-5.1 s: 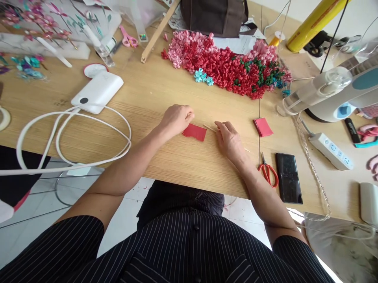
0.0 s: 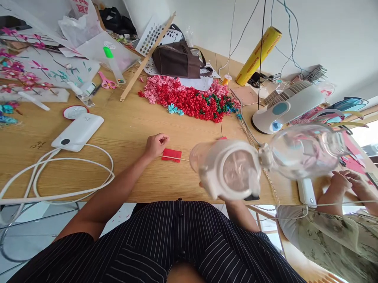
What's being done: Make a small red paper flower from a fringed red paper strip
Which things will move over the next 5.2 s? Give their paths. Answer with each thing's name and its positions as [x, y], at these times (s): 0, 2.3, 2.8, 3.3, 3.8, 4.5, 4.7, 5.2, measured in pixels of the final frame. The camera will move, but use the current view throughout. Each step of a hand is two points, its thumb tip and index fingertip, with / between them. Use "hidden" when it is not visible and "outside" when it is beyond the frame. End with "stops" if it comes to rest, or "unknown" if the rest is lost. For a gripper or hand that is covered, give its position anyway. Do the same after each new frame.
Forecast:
clear flip-lid water bottle: hidden hidden hidden hidden [235, 160] [253, 140] [255, 141] [249, 142]

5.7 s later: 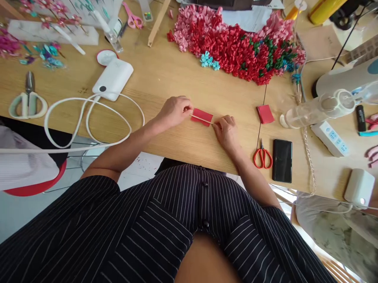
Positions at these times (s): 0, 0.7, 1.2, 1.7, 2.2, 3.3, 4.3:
left hand: [189, 111]/[190, 113] [187, 119]/[188, 122] [187, 118]/[188, 121] [187, 118]/[187, 121] [187, 119]/[188, 120] [189, 117]/[190, 121] [189, 116]/[190, 121]

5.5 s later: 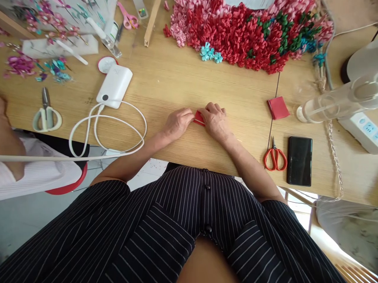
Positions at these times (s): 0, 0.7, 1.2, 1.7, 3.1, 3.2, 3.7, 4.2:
left hand: [193, 116]/[192, 122] [194, 116]/[195, 119] [191, 114]/[196, 114] [193, 115]/[194, 119] [195, 112]/[195, 118] [195, 113]/[195, 118] [196, 112]/[195, 118] [195, 110]/[196, 115]

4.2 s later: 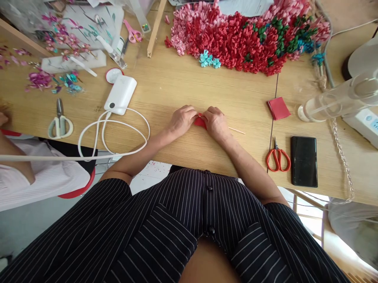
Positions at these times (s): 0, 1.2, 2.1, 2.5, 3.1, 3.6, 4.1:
thin wooden skewer: [221, 125] [222, 124] [221, 123] [221, 124] [222, 123] [229, 120] [222, 130]
left hand: [196, 114]/[197, 118] [196, 114]/[199, 117] [195, 114]/[199, 116] [195, 114]/[199, 116] [197, 113]/[199, 116] [196, 114]/[200, 114] [191, 126]/[192, 128]
right hand: [202, 115]/[201, 121] [216, 106]/[210, 104] [217, 107]/[210, 105] [210, 114]/[208, 116] [210, 117]/[209, 120] [220, 114]/[216, 115] [209, 123]/[206, 126]

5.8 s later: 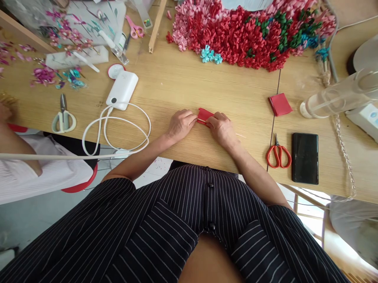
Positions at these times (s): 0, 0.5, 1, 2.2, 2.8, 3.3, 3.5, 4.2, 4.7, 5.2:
left hand: [196, 117]/[197, 119] [197, 117]/[196, 121] [195, 118]/[195, 122] [197, 115]/[198, 116] [198, 114]/[199, 116] [198, 116]/[200, 117] [199, 115]/[200, 116] [200, 114]/[200, 116] stops
right hand: [208, 121]/[205, 125] [208, 114]/[202, 114] [204, 111]/[201, 114] [203, 118]/[204, 120] [208, 117]/[206, 121] [207, 117]/[206, 121] [207, 116]/[206, 121] [214, 111]/[208, 113] stops

